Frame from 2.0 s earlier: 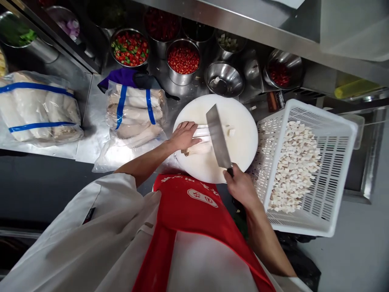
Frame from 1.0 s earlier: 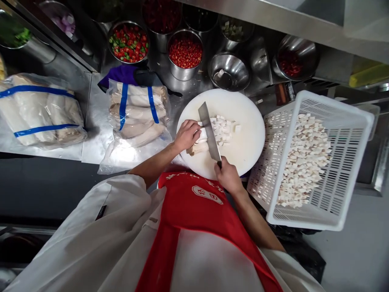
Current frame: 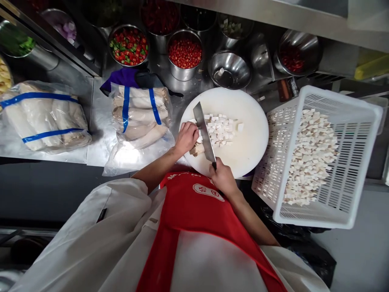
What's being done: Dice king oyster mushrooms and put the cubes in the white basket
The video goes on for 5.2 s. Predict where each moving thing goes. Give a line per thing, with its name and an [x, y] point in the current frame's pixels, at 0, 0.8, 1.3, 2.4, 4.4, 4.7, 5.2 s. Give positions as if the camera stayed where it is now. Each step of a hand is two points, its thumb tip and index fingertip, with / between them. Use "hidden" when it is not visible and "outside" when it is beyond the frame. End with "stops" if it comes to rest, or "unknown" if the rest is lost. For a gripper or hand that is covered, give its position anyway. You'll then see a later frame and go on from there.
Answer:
left hand: [199, 131]/[198, 133] [194, 134]/[195, 134] [186, 132]/[188, 133] [189, 149]/[190, 147] unknown
right hand: [213, 166]/[212, 162] [210, 165]/[209, 161] [216, 176]/[214, 169] [211, 174]/[209, 168] unknown

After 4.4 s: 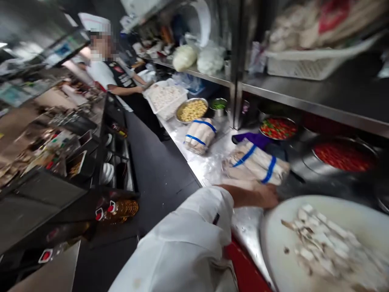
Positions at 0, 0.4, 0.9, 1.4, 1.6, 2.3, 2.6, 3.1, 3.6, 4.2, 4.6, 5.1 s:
steel cleaver with black handle: hidden hidden hidden outside outside outside [328, 289] outside hidden hidden outside outside
bunch of cut king oyster mushroom pieces: [325, 243] [330, 246] [336, 249] [320, 247] [342, 246] [360, 262] [357, 261] [364, 266] [382, 264] [382, 264] [384, 266] [359, 260]

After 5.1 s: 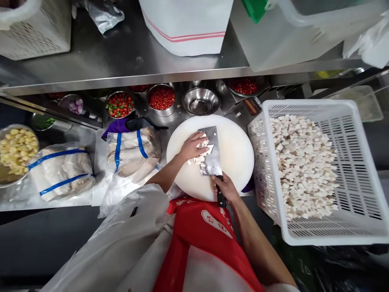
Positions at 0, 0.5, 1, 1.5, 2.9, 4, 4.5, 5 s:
steel cleaver with black handle: [211, 152] [223, 155] [368, 167] [360, 194] [223, 155] [214, 158] [203, 168] [196, 160]
bunch of cut king oyster mushroom pieces: [201, 152] [220, 152] [337, 167] hidden hidden hidden hidden hidden
king oyster mushroom: hidden hidden hidden hidden [172, 244] [196, 167] stops
left hand: [208, 148]/[208, 138] [221, 132]/[224, 132] [370, 170]/[375, 159] [262, 144]/[261, 144] [160, 230]/[169, 225] [193, 175]/[192, 166] [197, 173]/[193, 163] [196, 172]/[193, 163]
right hand: [211, 176]/[215, 177] [219, 182]/[221, 182] [340, 195]/[343, 192] [335, 220]/[355, 215] [233, 186]/[233, 182] [234, 188]/[228, 182] [230, 201]/[221, 190] [223, 188]/[216, 184]

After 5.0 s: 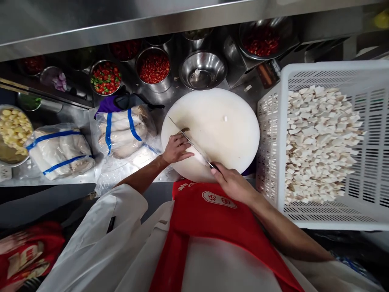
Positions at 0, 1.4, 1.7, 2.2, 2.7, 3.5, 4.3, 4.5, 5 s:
steel cleaver with black handle: [191, 144] [191, 147] [187, 145] [237, 138] [203, 152] [192, 149] [191, 149] [194, 156] [196, 158]
king oyster mushroom: [195, 149] [197, 146] [196, 145] [202, 142] [188, 153] [195, 151] stops
left hand: [193, 156]/[190, 146] [191, 156]/[188, 150] [186, 157]/[187, 149] [188, 143]/[200, 140] [174, 151]/[181, 134] [189, 160]/[187, 153] stops
right hand: [218, 173]/[212, 168] [208, 174]/[205, 165] [208, 176]/[200, 162] [241, 192]/[241, 190] [223, 189]/[213, 181] [218, 185]/[207, 173] [210, 180]/[205, 174] [214, 187]/[209, 183] [215, 188]/[211, 185]

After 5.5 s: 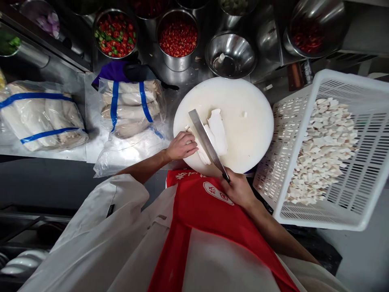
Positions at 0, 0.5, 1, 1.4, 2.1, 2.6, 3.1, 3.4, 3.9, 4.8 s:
steel cleaver with black handle: [205, 141] [199, 142] [216, 137] [191, 162] [221, 140] [214, 153] [210, 147] [207, 147] [224, 124] [234, 189]
king oyster mushroom: [209, 140] [209, 138] [211, 139] [212, 140] [216, 139] [216, 135] [217, 135] [217, 135] [221, 135] [212, 138]
left hand: [196, 150]/[196, 146] [195, 150]/[196, 147] [197, 153]/[199, 149] [223, 126]/[231, 125] [201, 152]/[203, 144] [203, 156]/[201, 145] [201, 154]/[197, 147] [201, 154]/[200, 148] [208, 151]/[206, 144] [202, 143]/[220, 130]
right hand: [221, 175]/[216, 169] [216, 175]/[212, 170] [225, 186]/[221, 164] [222, 200]/[207, 181] [230, 175]/[228, 161] [225, 190]/[222, 185] [221, 186]/[218, 180] [219, 183]/[216, 181] [230, 177]/[231, 157] [252, 242]/[245, 220]

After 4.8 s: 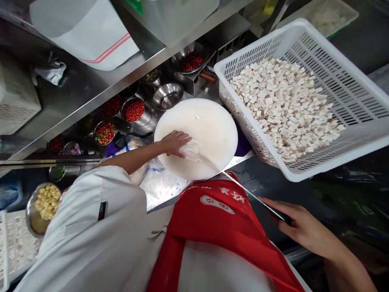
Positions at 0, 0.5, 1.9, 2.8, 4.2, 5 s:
steel cleaver with black handle: [228, 176] [207, 138] [195, 137] [186, 133] [179, 133] [177, 137]
king oyster mushroom: [190, 148] [181, 142] [183, 143] [183, 145] [179, 148] [176, 148]
left hand: [185, 157]/[191, 140] [165, 140]/[165, 137] [188, 154]/[179, 138] [188, 154]/[179, 137] [186, 157]/[173, 140] [181, 155]/[169, 143]
right hand: [276, 218]/[255, 199] [228, 163]/[220, 150] [217, 163]/[215, 159] [201, 152]/[203, 151] [194, 152]/[195, 150] [197, 160]/[197, 158]

